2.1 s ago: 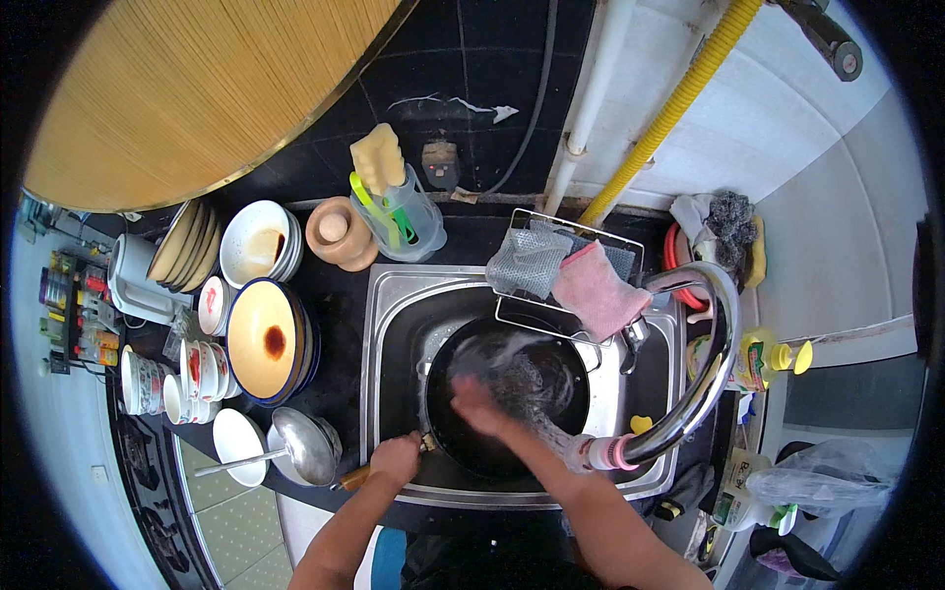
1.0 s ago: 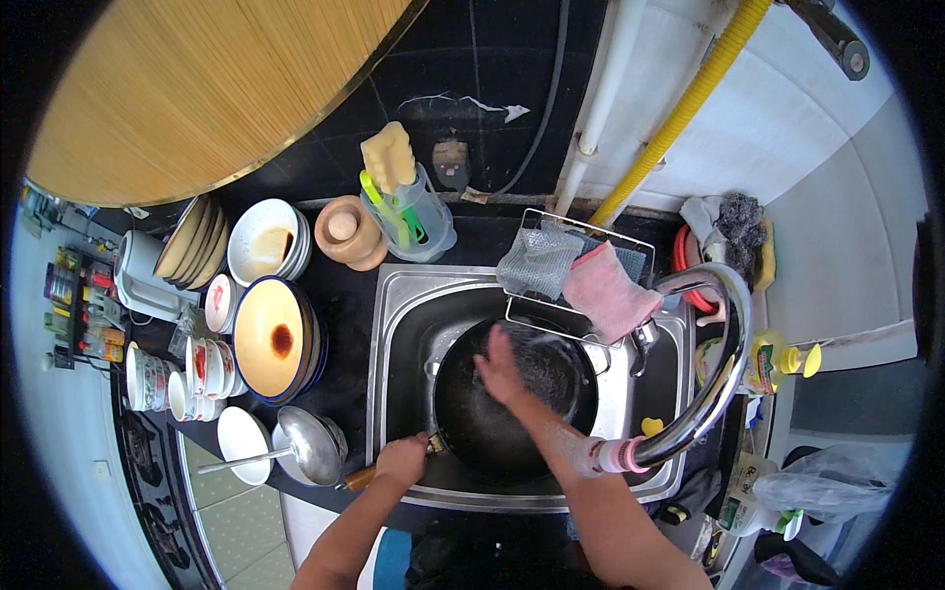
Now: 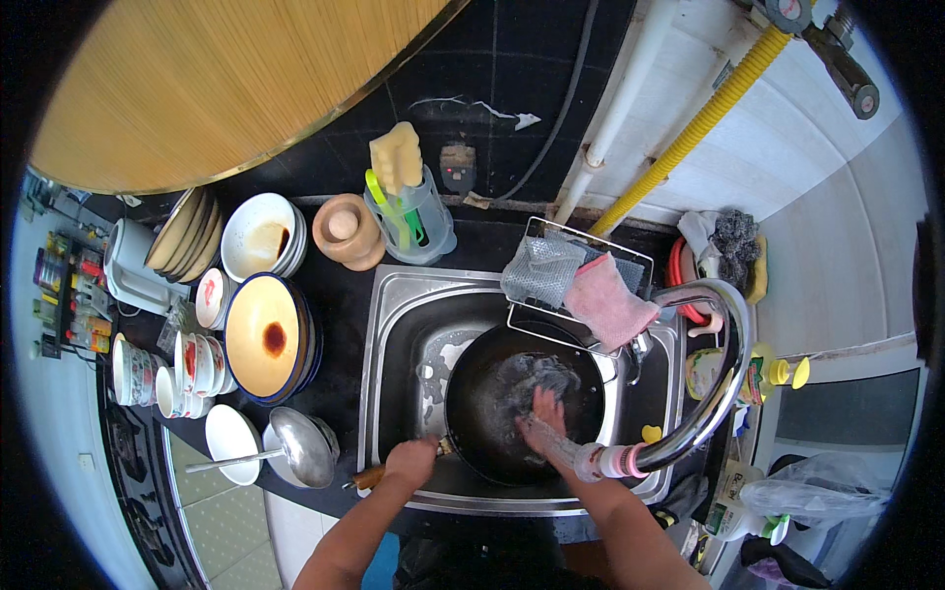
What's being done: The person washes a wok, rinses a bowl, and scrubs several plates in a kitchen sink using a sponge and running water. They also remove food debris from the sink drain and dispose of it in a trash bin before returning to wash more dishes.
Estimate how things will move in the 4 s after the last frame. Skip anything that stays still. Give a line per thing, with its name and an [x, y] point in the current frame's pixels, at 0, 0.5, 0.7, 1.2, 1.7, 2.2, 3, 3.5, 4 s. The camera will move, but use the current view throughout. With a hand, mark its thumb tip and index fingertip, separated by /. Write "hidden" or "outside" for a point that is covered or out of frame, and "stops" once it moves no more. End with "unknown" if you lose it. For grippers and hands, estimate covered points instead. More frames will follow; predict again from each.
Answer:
steel wool scrubber: [549, 383] [446, 391] [485, 453] [527, 337] [509, 385] [490, 432] [565, 365] [497, 458] hidden
right hand: [517, 421]/[541, 388] [453, 436]/[443, 409] [497, 480]/[484, 462] [516, 373]/[519, 343] [474, 449]/[471, 419] [478, 461]/[477, 438] [521, 370]/[555, 353] [505, 488]/[494, 470] [458, 430]/[459, 406]

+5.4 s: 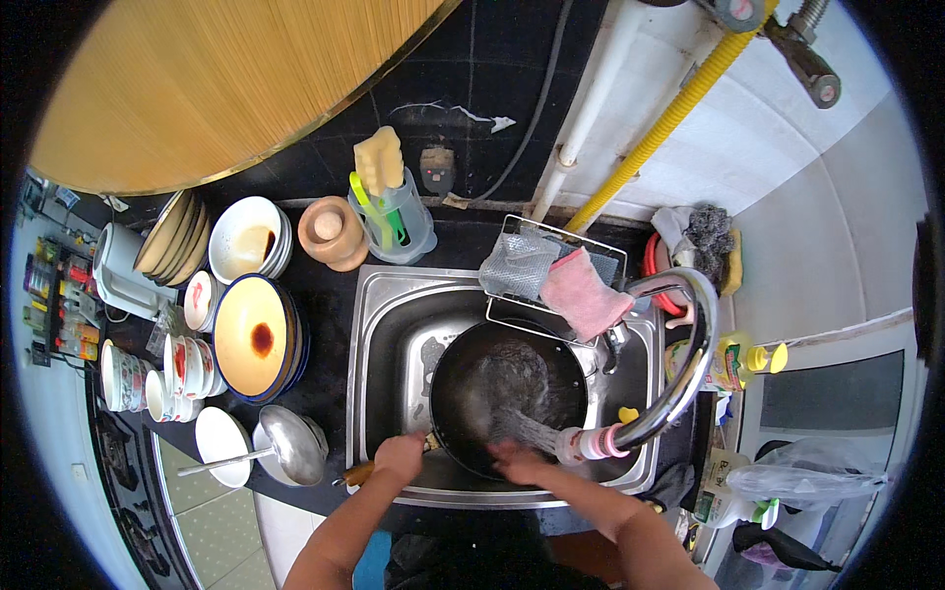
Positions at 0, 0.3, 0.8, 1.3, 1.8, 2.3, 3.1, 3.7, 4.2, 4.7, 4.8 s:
black wok with wooden handle: [508, 398] [503, 400] [504, 400] [505, 400] [508, 399] [508, 396] [485, 410] [435, 404] [482, 436] [505, 431] [507, 433]
steel wool scrubber: [501, 445] [464, 396] [446, 398] [469, 432] [548, 397] hidden hidden [595, 298] [606, 303] stops
left hand: [415, 452]/[418, 445] [409, 450]/[411, 443] [411, 452]/[411, 442] [413, 454]/[414, 445] [414, 450]/[415, 442] [414, 448]/[416, 441] [419, 429]/[418, 408] [380, 406]/[385, 381] [362, 495]/[347, 477] [378, 499]/[369, 474] [370, 492]/[361, 473]
right hand: [497, 462]/[489, 438] [455, 416]/[452, 387] [445, 408]/[447, 396] [465, 432]/[468, 423] [532, 411]/[535, 403] [489, 440]/[499, 428] [625, 395]/[633, 388] [608, 373]/[606, 358] [562, 404]/[577, 390] [600, 401]/[598, 390] [608, 405]/[610, 391]

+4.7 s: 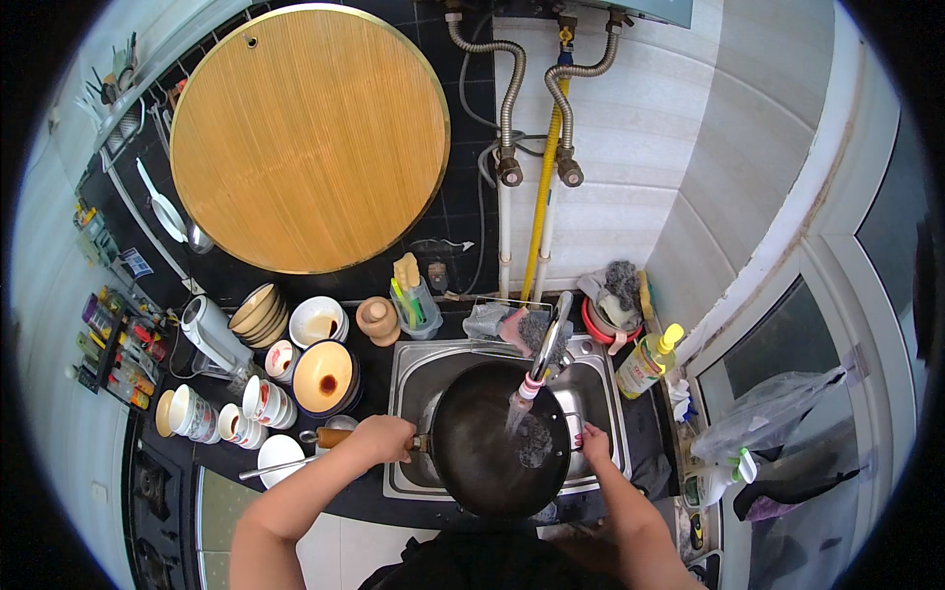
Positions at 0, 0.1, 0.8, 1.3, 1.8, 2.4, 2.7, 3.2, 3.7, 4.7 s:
black wok with wooden handle: [499, 440] [500, 439] [521, 460] [513, 466] [512, 451] [524, 451] [515, 459] [547, 461] [509, 468] [461, 417]
left hand: [407, 461]/[402, 444] [402, 462]/[397, 448] [414, 474]/[412, 456] [404, 478]/[402, 461] [417, 467]/[408, 451] [420, 467]/[414, 454] [410, 475]/[405, 463] [433, 477]/[436, 467] [395, 470]/[396, 457] [367, 437]/[370, 427]
right hand: [583, 429]/[582, 423] [587, 428]/[588, 419] [619, 424]/[621, 422] [604, 429]/[606, 429] [608, 425]/[608, 419] [625, 414]/[624, 408] [618, 419]/[619, 412] [655, 404]/[655, 402] [602, 429]/[602, 431] [548, 413]/[550, 396]

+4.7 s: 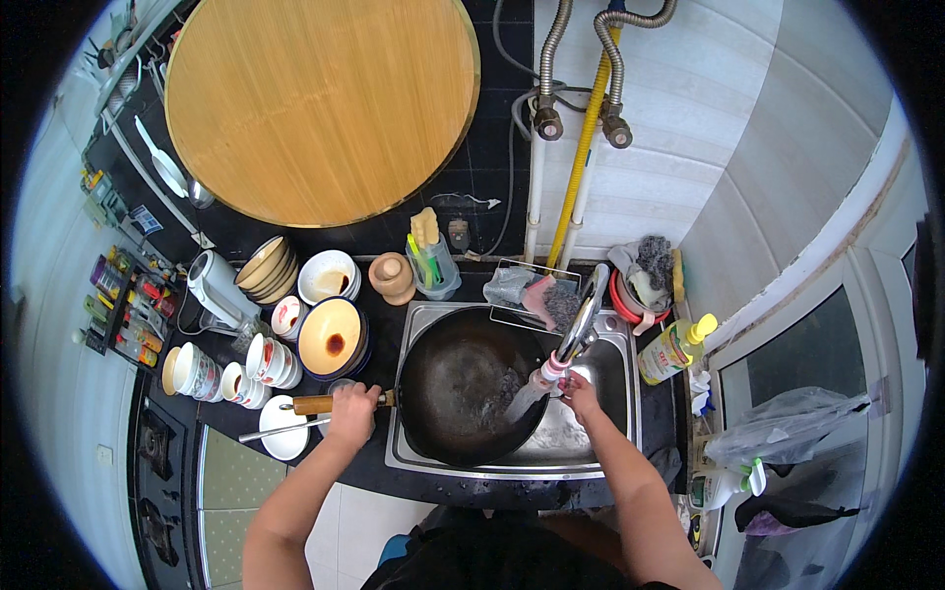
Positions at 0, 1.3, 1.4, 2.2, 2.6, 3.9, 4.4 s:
black wok with wooden handle: [472, 386] [472, 396] [485, 407] [563, 411] [525, 409] [471, 395] [477, 393]
left hand: [371, 405]/[376, 394] [414, 398]/[417, 381] [430, 409]/[434, 389] [516, 402]/[523, 386] [464, 407]/[464, 397] [409, 373]/[405, 366] [421, 385]/[400, 384]
right hand: [563, 389]/[568, 370] [549, 396]/[535, 400] [560, 397]/[542, 404] [615, 424]/[610, 425] [587, 422]/[581, 425] [548, 413]/[543, 411] [541, 438]/[537, 434]

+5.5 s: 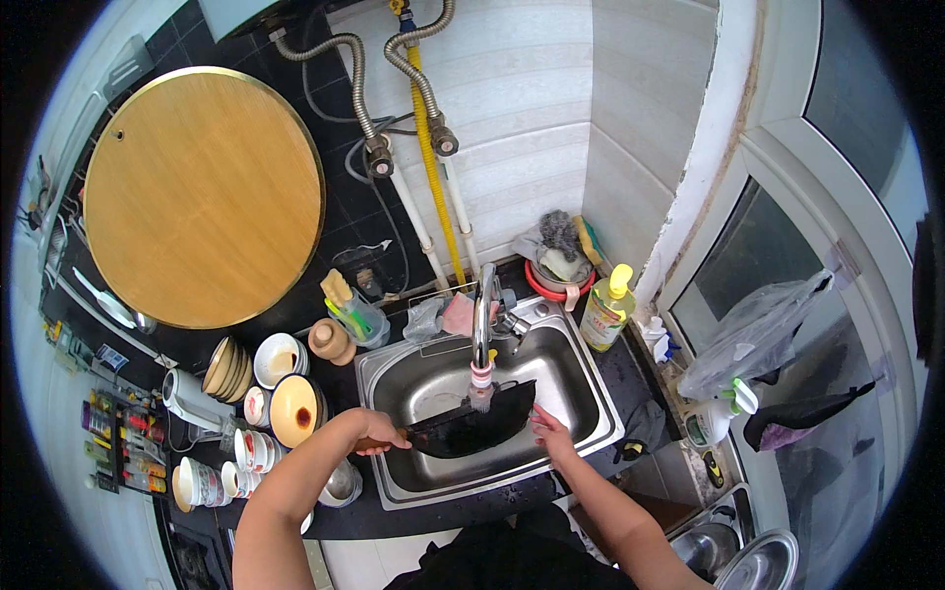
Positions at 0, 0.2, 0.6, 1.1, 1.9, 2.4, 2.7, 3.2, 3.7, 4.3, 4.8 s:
black wok with wooden handle: [471, 422] [467, 420] [463, 425] [449, 435] [465, 442] [477, 438] [477, 438] [471, 445] [489, 441] [431, 434] [410, 436]
left hand: [413, 449]/[388, 447] [412, 452]/[387, 449] [390, 465]/[364, 464] [347, 488]/[333, 470] [338, 476]/[344, 464] [357, 472]/[358, 460] [358, 471]/[361, 458] [352, 474]/[356, 462] [366, 471]/[371, 460] [309, 447]/[307, 444] [318, 430]/[309, 424]
right hand: [533, 428]/[535, 407] [540, 427]/[538, 412] [558, 405]/[546, 408] [522, 404]/[523, 401] [571, 379]/[566, 378] [592, 391]/[586, 396] [592, 377]/[586, 378] [584, 393]/[579, 395] [599, 373]/[592, 373] [521, 412]/[518, 402] [481, 429]/[476, 411]

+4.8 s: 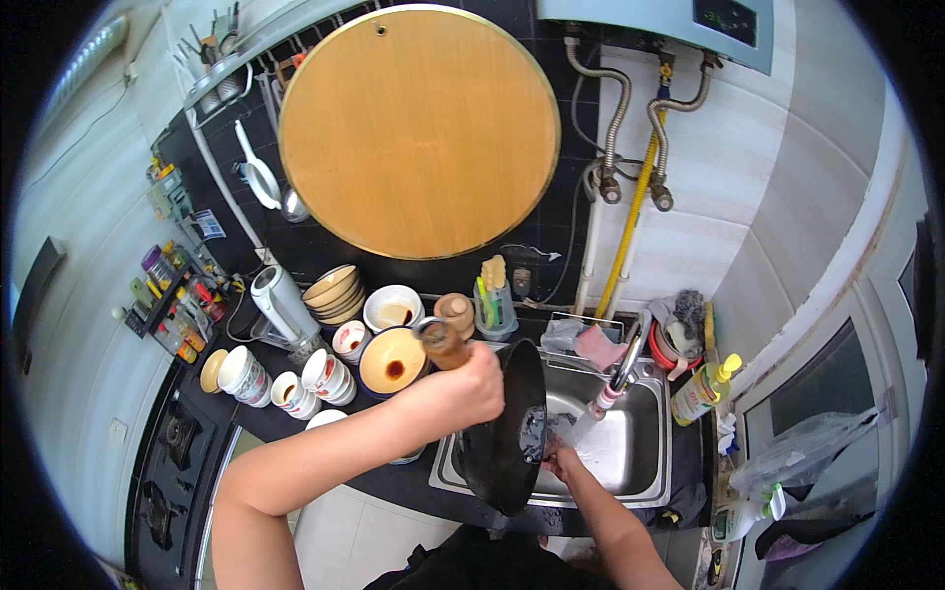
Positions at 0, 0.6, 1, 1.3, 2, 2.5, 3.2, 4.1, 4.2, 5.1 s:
black wok with wooden handle: [503, 428] [472, 447] [408, 435] [311, 428] [203, 433] [153, 433] [145, 415] [158, 416] stops
left hand: [475, 382]/[469, 374] [432, 380]/[450, 372] [270, 429]/[272, 417] [232, 476]/[230, 470] [229, 541]/[227, 535] [193, 506]/[192, 506] [192, 456]/[191, 459] [193, 443]/[193, 438] [185, 438]/[176, 435] [332, 446]/[330, 444]
right hand: [546, 451]/[547, 435] [511, 447]/[521, 428] [519, 389]/[522, 378] [433, 353]/[434, 335] [240, 332]/[256, 311] [223, 386]/[222, 363] [220, 383]/[213, 361] [239, 388]/[230, 366] [251, 388]/[245, 366] [468, 452]/[477, 434]

